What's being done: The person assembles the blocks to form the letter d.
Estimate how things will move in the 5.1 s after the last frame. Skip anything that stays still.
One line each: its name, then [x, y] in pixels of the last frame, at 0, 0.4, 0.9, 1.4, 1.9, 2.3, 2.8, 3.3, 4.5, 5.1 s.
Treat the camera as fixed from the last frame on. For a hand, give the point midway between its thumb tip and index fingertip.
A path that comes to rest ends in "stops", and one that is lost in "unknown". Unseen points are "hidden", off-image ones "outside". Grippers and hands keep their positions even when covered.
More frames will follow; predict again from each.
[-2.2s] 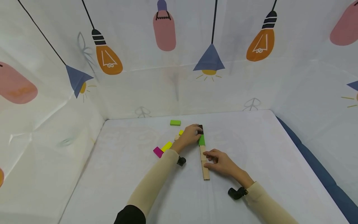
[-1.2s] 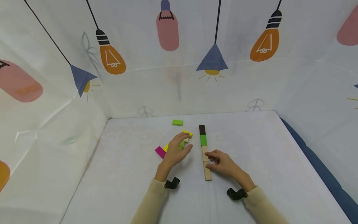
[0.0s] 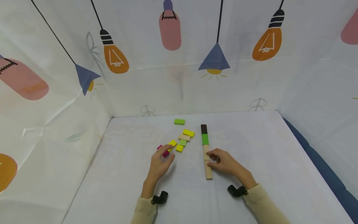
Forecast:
magenta block: [163, 151] [163, 151] [163, 151] [163, 151] [163, 150] [163, 150] [163, 151] [163, 151] [166, 148] [177, 147]
left hand: [173, 152] [172, 152] [169, 151] [166, 152] [166, 150] [163, 149] [163, 151] [163, 152] [168, 148] [180, 149]

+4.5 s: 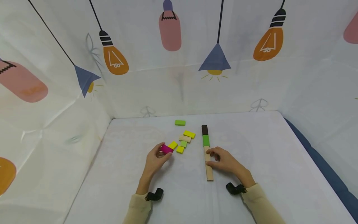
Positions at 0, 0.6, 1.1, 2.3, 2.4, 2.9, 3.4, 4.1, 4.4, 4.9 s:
magenta block: [167, 150] [177, 149] [185, 146] [192, 146] [192, 146] [193, 148] [189, 146] [194, 146] stops
small green square block: [183, 144] [183, 144] hidden hidden hidden hidden [179, 136] stops
left hand: [168, 149] [181, 150] [189, 148] [196, 147] [196, 148] [195, 149] [190, 147] [196, 148] [198, 147] [199, 147]

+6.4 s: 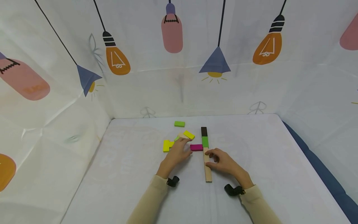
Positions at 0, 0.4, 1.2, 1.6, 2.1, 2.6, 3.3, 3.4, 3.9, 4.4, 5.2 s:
long yellow block: [166, 146] [166, 146] [166, 146] [166, 145] [165, 145] [162, 146] [172, 145] [174, 145] [180, 148] stops
left hand: [193, 147] [180, 145] [169, 145] [168, 146] [165, 147] [162, 148] [172, 147] [174, 147] [181, 150] stops

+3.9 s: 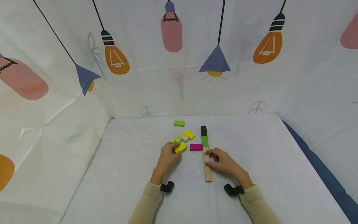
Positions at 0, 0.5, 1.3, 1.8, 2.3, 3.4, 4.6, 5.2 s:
left hand: [180, 150] [181, 151] [182, 152] [183, 152] [183, 152] [183, 146] [184, 137] [183, 138]

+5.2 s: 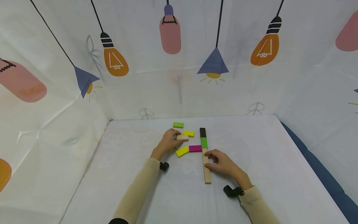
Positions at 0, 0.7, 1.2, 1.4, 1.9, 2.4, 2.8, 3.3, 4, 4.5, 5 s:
plain wooden block: [182, 138] [177, 137] [168, 142] [167, 145] [166, 151] [169, 156] [170, 157] [170, 157] [171, 157] stops
left hand: [182, 140] [177, 139] [169, 143] [167, 146] [166, 153] [170, 158] [171, 160] [171, 160] [170, 158] [171, 161] [172, 161]

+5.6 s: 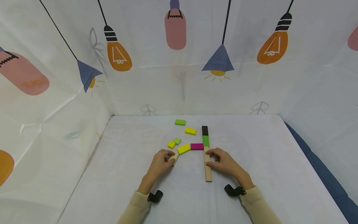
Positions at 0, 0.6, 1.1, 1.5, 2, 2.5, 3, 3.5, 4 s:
left hand: [175, 159] [175, 159] [175, 159] [175, 156] [178, 139] [186, 132] [193, 129] [195, 130] [194, 133]

